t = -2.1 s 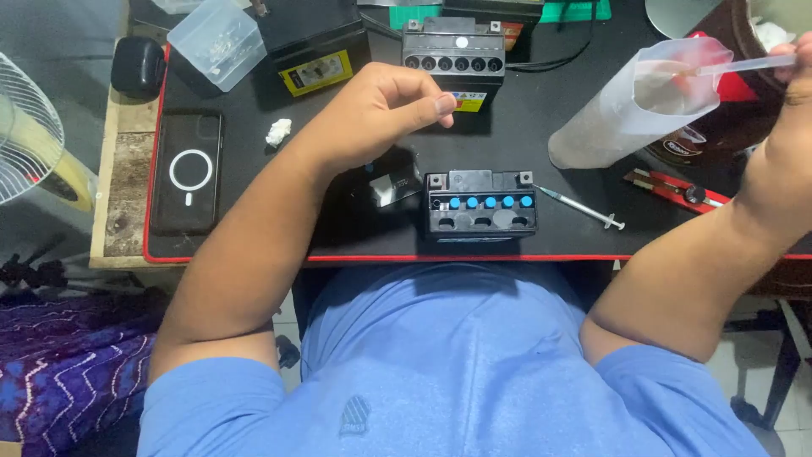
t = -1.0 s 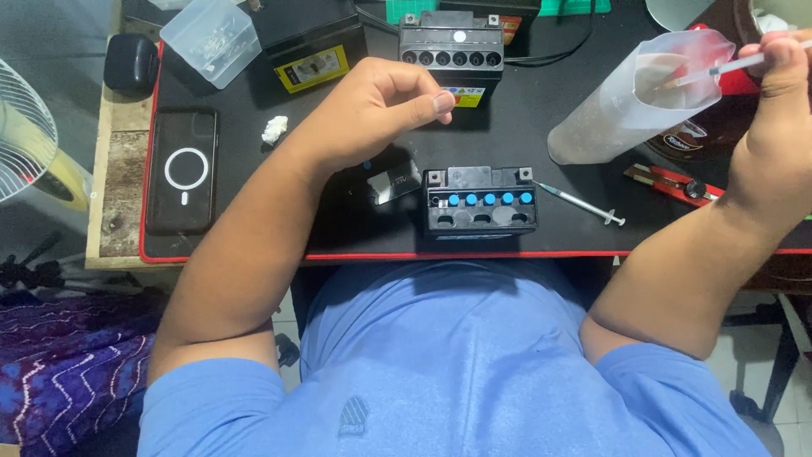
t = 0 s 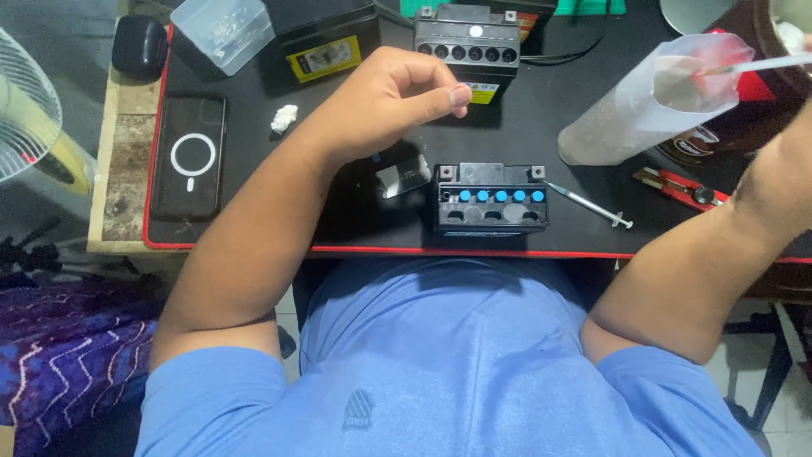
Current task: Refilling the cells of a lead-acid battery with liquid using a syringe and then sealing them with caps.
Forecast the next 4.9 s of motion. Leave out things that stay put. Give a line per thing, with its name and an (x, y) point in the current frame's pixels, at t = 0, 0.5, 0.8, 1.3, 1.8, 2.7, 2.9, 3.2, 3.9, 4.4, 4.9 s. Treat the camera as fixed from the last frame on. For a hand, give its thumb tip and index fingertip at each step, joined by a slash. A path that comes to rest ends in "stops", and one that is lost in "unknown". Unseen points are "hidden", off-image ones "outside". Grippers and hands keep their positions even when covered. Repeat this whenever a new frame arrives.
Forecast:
clear plastic syringe: (685, 124) (621, 176) (500, 173) (463, 174) (457, 173) (462, 170) (462, 171) (462, 167) (470, 152) stops
left hand: (465, 97)/(461, 117) (466, 94)/(463, 113) (469, 95)/(464, 115) (467, 100)/(466, 116) (446, 143)/(464, 145) (458, 170)/(482, 165) (455, 169)/(483, 165) (459, 168)/(483, 161) (456, 168)/(481, 167) stops

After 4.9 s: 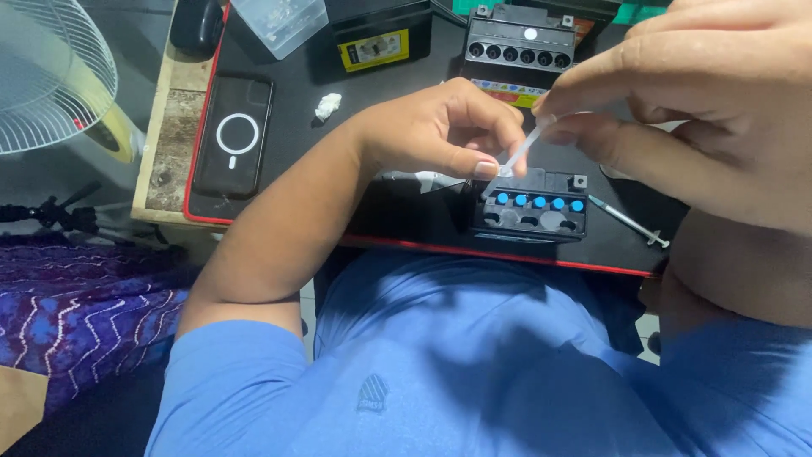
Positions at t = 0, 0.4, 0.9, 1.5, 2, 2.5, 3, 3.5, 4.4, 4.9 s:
clear plastic syringe: (513, 160) (513, 162) (513, 162) (512, 164) (513, 161) (513, 161) (514, 163) (510, 162) (524, 162) (624, 136)
left hand: (495, 173)/(520, 176) (495, 173)/(521, 176) (495, 174)/(522, 175) (495, 174)/(522, 176) (496, 174)/(522, 175) (495, 175)/(520, 175) (496, 176)/(520, 176) (493, 172)/(519, 174) (479, 143)/(505, 147) (475, 107)/(518, 120)
right hand: (562, 126)/(550, 107) (567, 134)/(553, 112) (566, 135)/(549, 106) (569, 143)/(549, 115) (573, 140)/(549, 109) (575, 138)/(550, 108) (576, 135)/(547, 106) (563, 134)/(547, 100) (523, 182)/(519, 110) unknown

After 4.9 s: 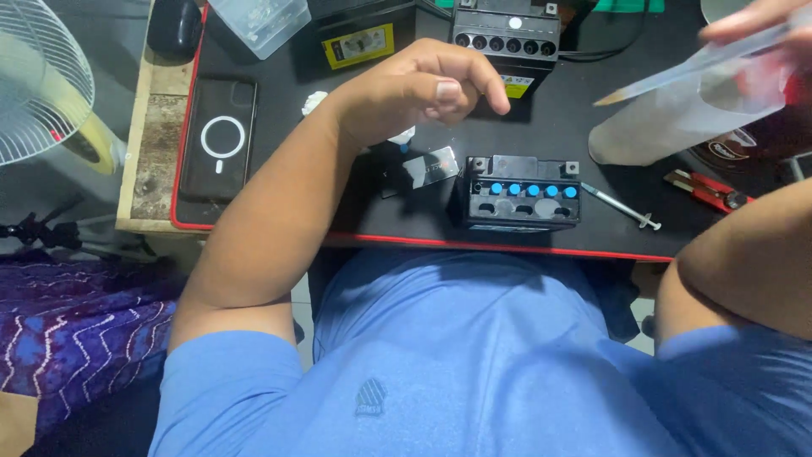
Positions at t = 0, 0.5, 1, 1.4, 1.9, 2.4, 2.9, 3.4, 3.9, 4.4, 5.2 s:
clear plastic syringe: (605, 119) (687, 94) (756, 74) (758, 73) (758, 75) (762, 74) (755, 74) (757, 72) (799, 44) (621, 155) (484, 171)
left hand: (457, 95)/(500, 108) (442, 69)/(508, 117) (431, 52)/(498, 122) (436, 56)/(499, 125) (442, 65)/(499, 130) (444, 79)/(499, 135) (445, 82)/(503, 134) (445, 88)/(501, 135) (447, 81)/(503, 129) (441, 102)/(499, 121) (474, 127)/(501, 134)

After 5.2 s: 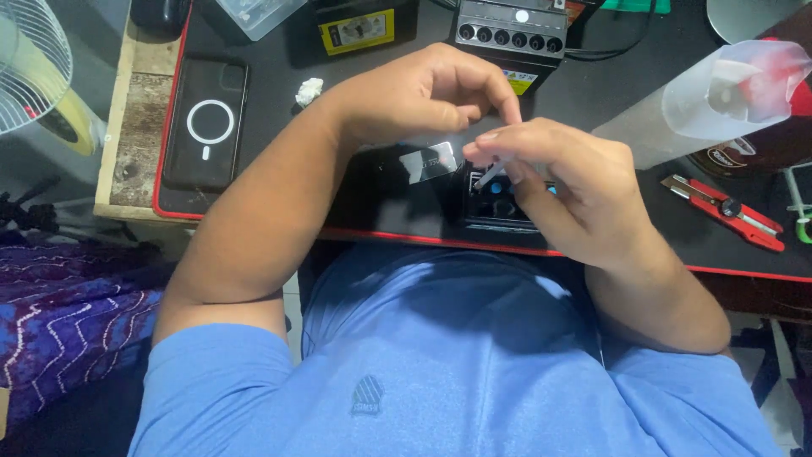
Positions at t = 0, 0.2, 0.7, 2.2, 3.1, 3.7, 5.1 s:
clear plastic syringe: (492, 171) (489, 175) (499, 173) (509, 155) stops
left hand: (484, 124)/(510, 133) (477, 161)/(498, 147) (490, 189)/(503, 178) (482, 194)/(522, 146) (476, 194)/(491, 163) stops

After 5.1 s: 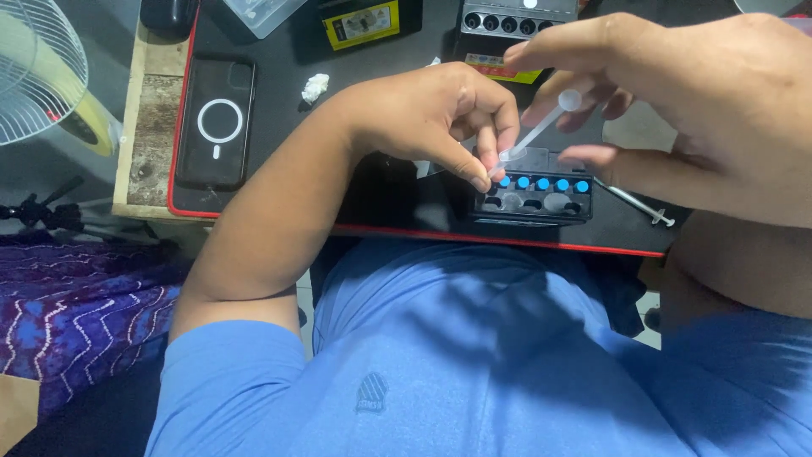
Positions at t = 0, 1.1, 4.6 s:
left hand: (490, 192)/(501, 160) (490, 192)/(496, 159) (492, 13)/(461, 94)
right hand: (576, 150)/(517, 54) (498, 162)/(568, 71) unknown

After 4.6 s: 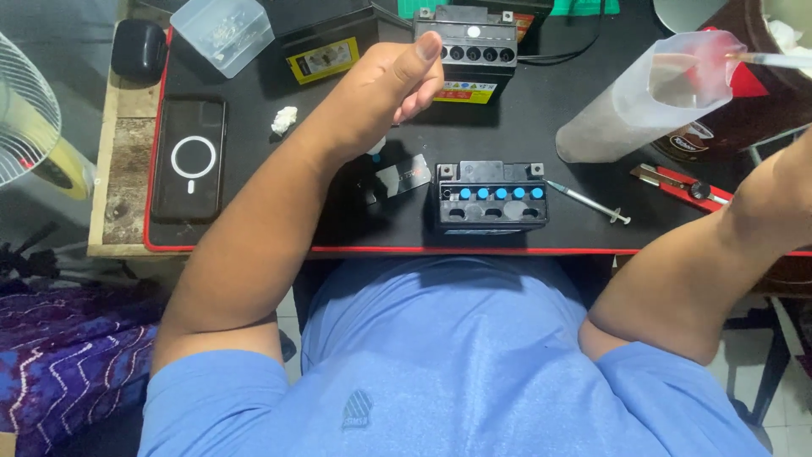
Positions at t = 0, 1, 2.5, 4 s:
left hand: (433, 45)/(418, 115) (468, 101)/(433, 115) (459, 186)/(469, 171) (456, 194)/(470, 163)

